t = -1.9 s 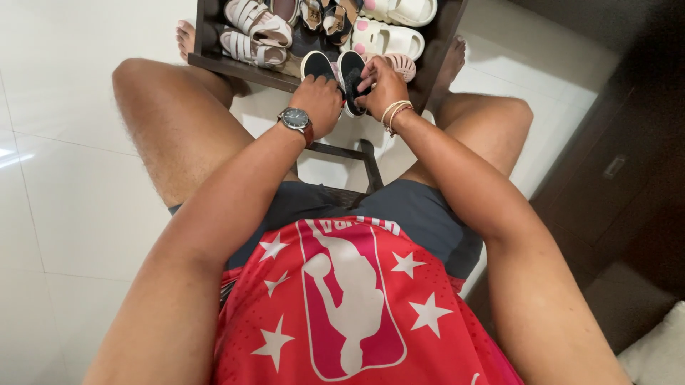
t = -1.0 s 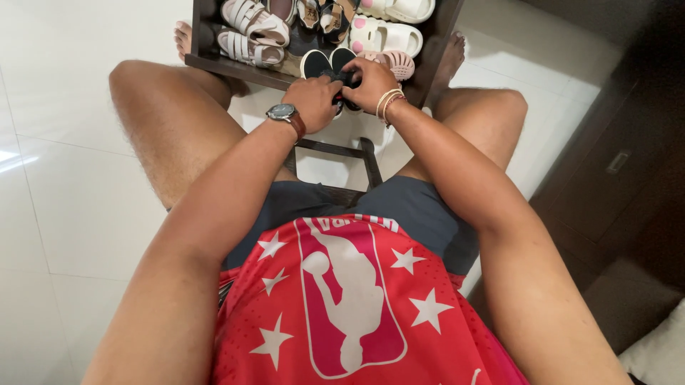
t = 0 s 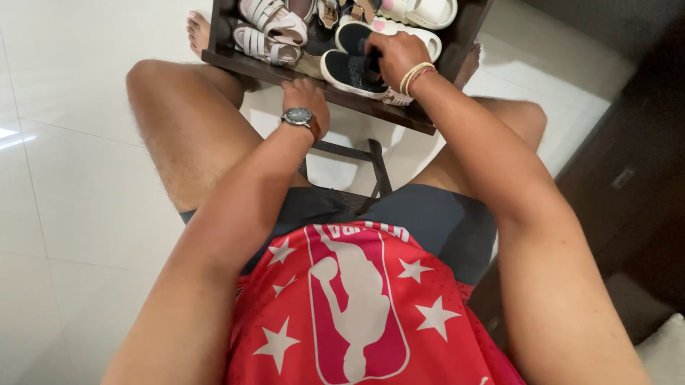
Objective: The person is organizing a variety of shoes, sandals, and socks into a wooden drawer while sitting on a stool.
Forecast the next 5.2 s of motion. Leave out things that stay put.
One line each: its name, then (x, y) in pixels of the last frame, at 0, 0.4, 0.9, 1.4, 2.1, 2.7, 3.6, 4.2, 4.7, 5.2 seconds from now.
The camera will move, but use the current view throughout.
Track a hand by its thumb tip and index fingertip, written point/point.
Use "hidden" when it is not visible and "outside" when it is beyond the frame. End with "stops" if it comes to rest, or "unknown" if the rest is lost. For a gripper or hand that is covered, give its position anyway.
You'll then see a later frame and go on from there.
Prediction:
pair of black sneakers with white soles: (360, 60) (337, 66) (327, 61) (327, 60) (328, 58) (329, 60) (325, 58) (323, 51) (327, 60) (330, 59)
left hand: (320, 109)/(313, 95) (321, 110)/(315, 96) (321, 120)/(315, 96) stops
right hand: (390, 58)/(370, 52) (366, 56)/(349, 54) (346, 59)/(335, 48) (335, 87)/(341, 58) (333, 85)/(342, 67) (354, 58)/(346, 56) (322, 75)/(309, 53) (322, 62)/(323, 50) (346, 55)/(339, 43) (359, 70)/(351, 49)

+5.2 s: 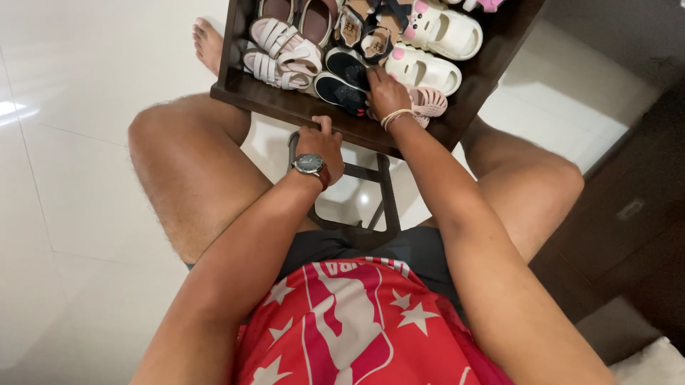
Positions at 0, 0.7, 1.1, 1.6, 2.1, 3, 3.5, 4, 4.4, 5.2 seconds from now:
pair of tan sandals with navy straps: hidden hidden hidden hidden hidden hidden hidden outside (512, 41) (366, 80)
left hand: (334, 156)/(329, 137) (344, 144)/(335, 128) (369, 151)/(361, 134) (376, 152)/(368, 146) (372, 149)/(363, 144) (369, 152)/(367, 145) (372, 153)/(368, 144) (375, 152)/(369, 142) (418, 147)/(428, 110) (377, 123)/(361, 119)
right hand: (376, 93)/(368, 73) (406, 83)/(407, 51) (475, 70)/(485, 52) outside outside unknown

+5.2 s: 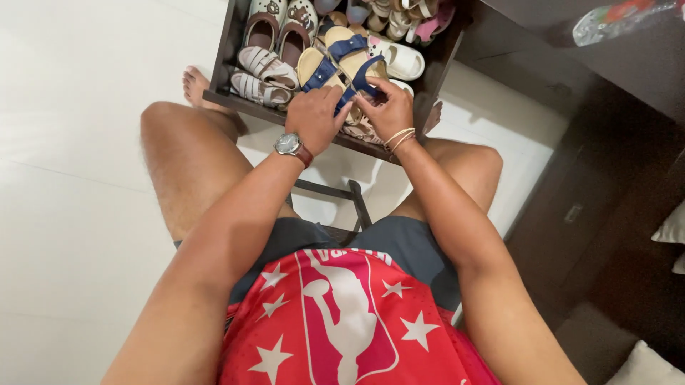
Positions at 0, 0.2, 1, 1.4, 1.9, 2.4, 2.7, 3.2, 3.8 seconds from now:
pair of tan sandals with navy straps: (340, 70) (339, 78) (327, 88) (324, 90) (320, 96) (329, 89) (327, 56) (289, 10) (286, 5)
left hand: (351, 102)/(338, 100) (354, 103)/(343, 97) (349, 118)/(345, 92) (338, 111)/(337, 106) (327, 110)/(330, 113) (348, 121)/(342, 88) (330, 141)/(329, 134) (337, 158)/(329, 153) (350, 163)/(342, 147)
right hand: (355, 99)/(364, 80) (356, 102)/(359, 87) (355, 104)/(347, 100) (349, 106)/(343, 104) (342, 107)/(343, 108) (351, 112)/(353, 108) (348, 61)/(349, 69) (314, 20)/(307, 18) (317, 30)/(314, 18)

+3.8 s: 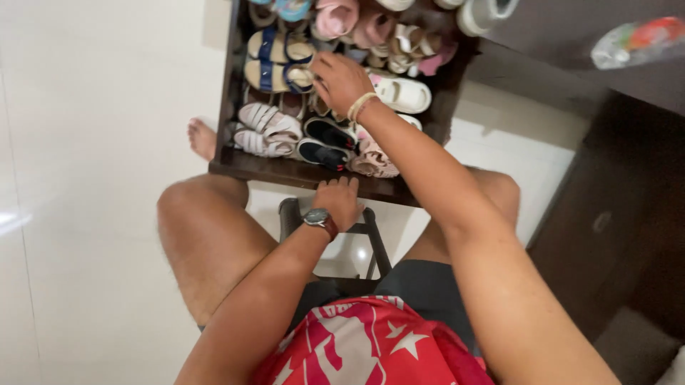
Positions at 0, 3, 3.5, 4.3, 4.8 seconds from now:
pair of light green flip-flops: hidden hidden hidden (419, 81) (361, 81)
left hand: (363, 206)/(353, 189) (374, 193)/(366, 184) (375, 189)/(367, 181) (372, 194)/(362, 183) (371, 196)/(360, 184)

